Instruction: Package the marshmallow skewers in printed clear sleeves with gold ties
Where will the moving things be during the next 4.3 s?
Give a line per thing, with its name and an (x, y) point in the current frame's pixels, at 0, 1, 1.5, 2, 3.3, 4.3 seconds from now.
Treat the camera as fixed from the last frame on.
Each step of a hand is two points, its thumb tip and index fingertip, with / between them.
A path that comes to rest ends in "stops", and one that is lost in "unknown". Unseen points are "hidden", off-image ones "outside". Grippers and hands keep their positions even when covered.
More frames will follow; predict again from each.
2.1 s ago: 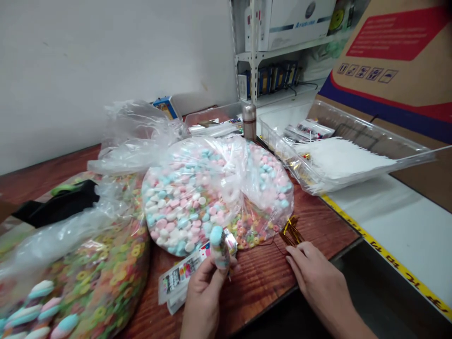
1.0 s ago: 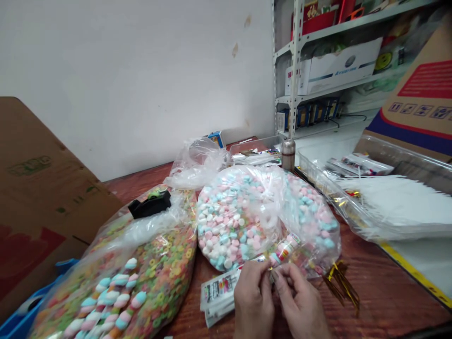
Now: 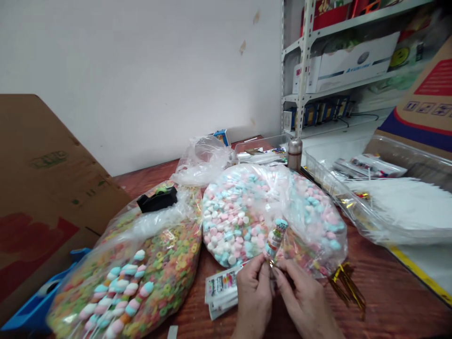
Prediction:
marshmallow skewer in printed sleeve: (276, 238) (228, 315) outside hidden hidden hidden
printed clear sleeve: hidden hidden hidden (238, 286) (272, 280) (267, 280)
left hand: (269, 262)/(279, 268) (269, 309)/(284, 293) outside/(196, 321) outside/(231, 327) (265, 268)/(265, 277) (255, 270)/(254, 274)

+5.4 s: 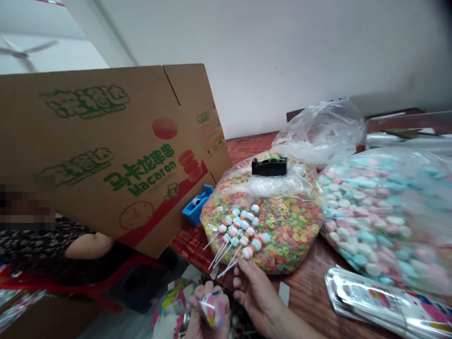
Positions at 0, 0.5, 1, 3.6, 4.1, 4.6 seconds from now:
printed clear sleeve: (211, 309) (230, 289) (206, 298) outside outside outside
pastel marshmallow skewer: (255, 245) (255, 245) (258, 234) hidden outside outside
left hand: (197, 298)/(197, 303) (226, 273)/(220, 280) (196, 284)/(198, 292) outside outside outside
right hand: (240, 257)/(240, 265) (260, 273)/(253, 273) (246, 242)/(237, 250) unknown

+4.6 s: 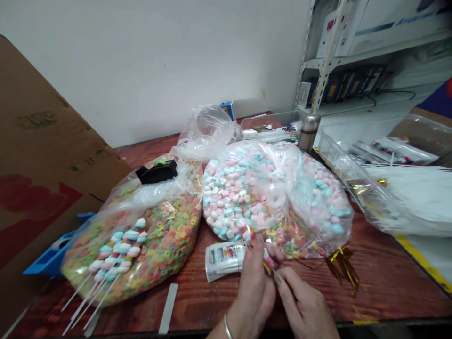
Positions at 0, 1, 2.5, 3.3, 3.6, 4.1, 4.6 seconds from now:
printed clear sleeve: (258, 249) (253, 234) (258, 228) (264, 234) (261, 232) (271, 235) (289, 238)
pastel marshmallow skewer: (261, 253) (255, 236) (258, 228) (264, 234) (261, 232) (271, 235) (289, 238)
gold twist tie: hidden hidden hidden hidden hidden (320, 255) (276, 252)
left hand: (261, 236)/(268, 239) (268, 258)/(273, 242) (247, 242)/(253, 240) (254, 246)/(261, 244) (249, 244)/(255, 242) (255, 248)/(262, 246) (270, 257)/(276, 253)
right hand: (279, 281)/(271, 282) (279, 265)/(271, 269) (321, 256)/(314, 252) (312, 261)/(306, 263) (321, 260)/(312, 255) (317, 262)/(313, 264) (279, 258)/(279, 265)

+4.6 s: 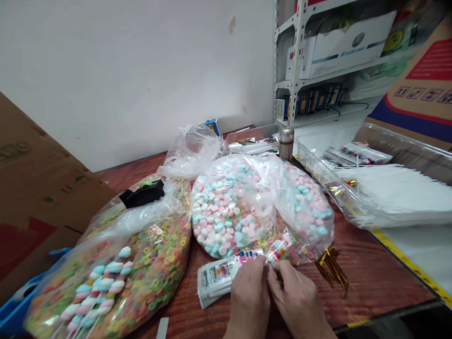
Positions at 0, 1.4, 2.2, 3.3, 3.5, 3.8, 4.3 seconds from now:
printed clear sleeve: (279, 248) (267, 237) (297, 290) hidden hidden hidden hidden
pastel marshmallow skewer: (279, 248) (267, 237) (297, 290) hidden hidden hidden hidden
gold twist tie: (268, 264) (266, 263) (277, 306) hidden hidden hidden hidden
printed clear sleeve: hidden hidden hidden (220, 283) (220, 283) (231, 276) (264, 248)
left hand: (263, 271)/(268, 265) (267, 264)/(275, 267) (274, 289)/(291, 271) unknown
right hand: (271, 270)/(272, 278) (273, 267)/(269, 274) (286, 302)/(287, 308) (242, 274)/(235, 270) (243, 275)/(239, 278) (241, 265)/(240, 269) (278, 258)/(269, 253)

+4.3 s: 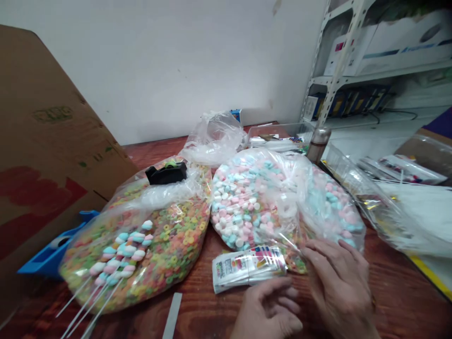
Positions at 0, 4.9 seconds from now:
printed clear sleeve: (295, 247) (266, 253)
left hand: (288, 308)/(287, 276) (269, 244)/(267, 243)

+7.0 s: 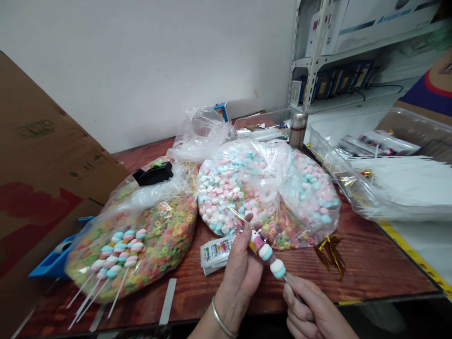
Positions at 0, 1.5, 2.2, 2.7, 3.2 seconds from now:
printed clear sleeve: (248, 232) (250, 231) (249, 225) (254, 231) (259, 232)
left hand: (250, 224)/(253, 221) (253, 224)/(264, 234) (253, 220)/(259, 224) (255, 220)/(264, 230) (257, 223)/(269, 234)

